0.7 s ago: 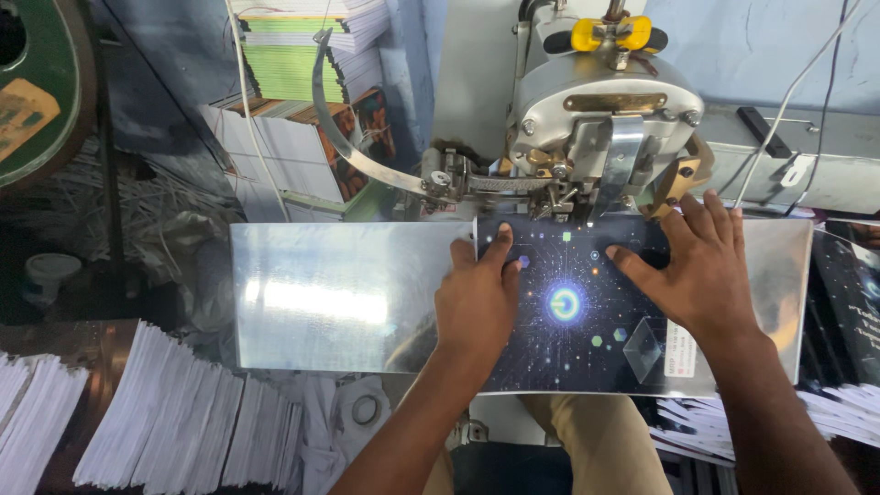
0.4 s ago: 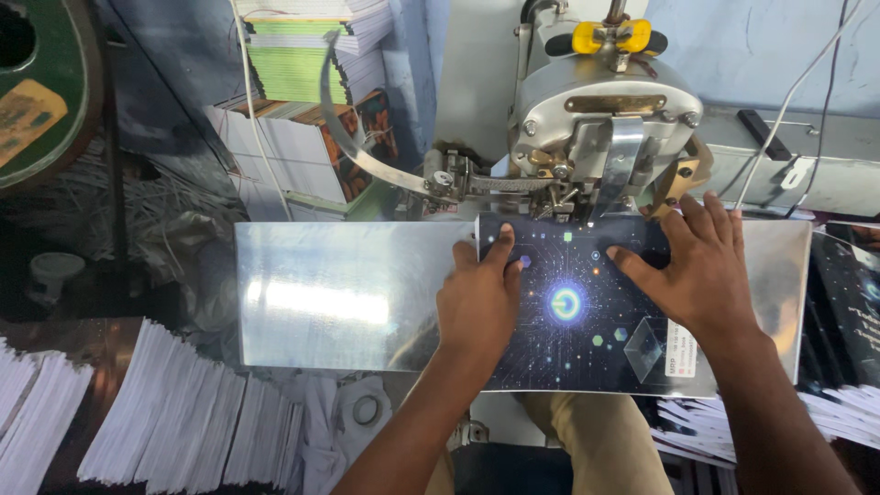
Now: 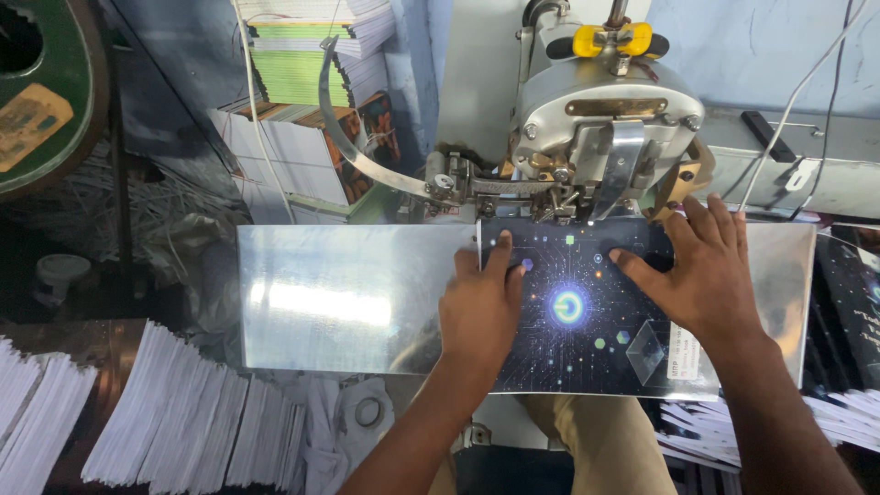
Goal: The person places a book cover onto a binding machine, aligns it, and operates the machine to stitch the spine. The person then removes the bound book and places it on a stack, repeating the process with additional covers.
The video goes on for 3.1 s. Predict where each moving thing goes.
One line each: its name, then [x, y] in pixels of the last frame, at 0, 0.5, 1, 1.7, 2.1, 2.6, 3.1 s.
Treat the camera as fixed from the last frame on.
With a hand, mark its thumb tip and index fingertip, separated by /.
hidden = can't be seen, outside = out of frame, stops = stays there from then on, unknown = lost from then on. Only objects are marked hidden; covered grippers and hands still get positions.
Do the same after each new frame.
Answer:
dark blue book with glowing power symbol cover: [605, 307] [609, 304] [616, 303] [642, 303] [659, 303] [665, 302] [665, 299]
left hand: [520, 273]/[505, 237] [519, 274]/[508, 238] [528, 273]/[517, 237] [554, 274]/[543, 235] [567, 279]/[559, 235] stops
right hand: [618, 264]/[660, 214] [622, 259]/[670, 213] [630, 260]/[677, 207] [629, 256]/[620, 209] [608, 250]/[624, 206] [616, 253]/[632, 205] [618, 249]/[636, 203]

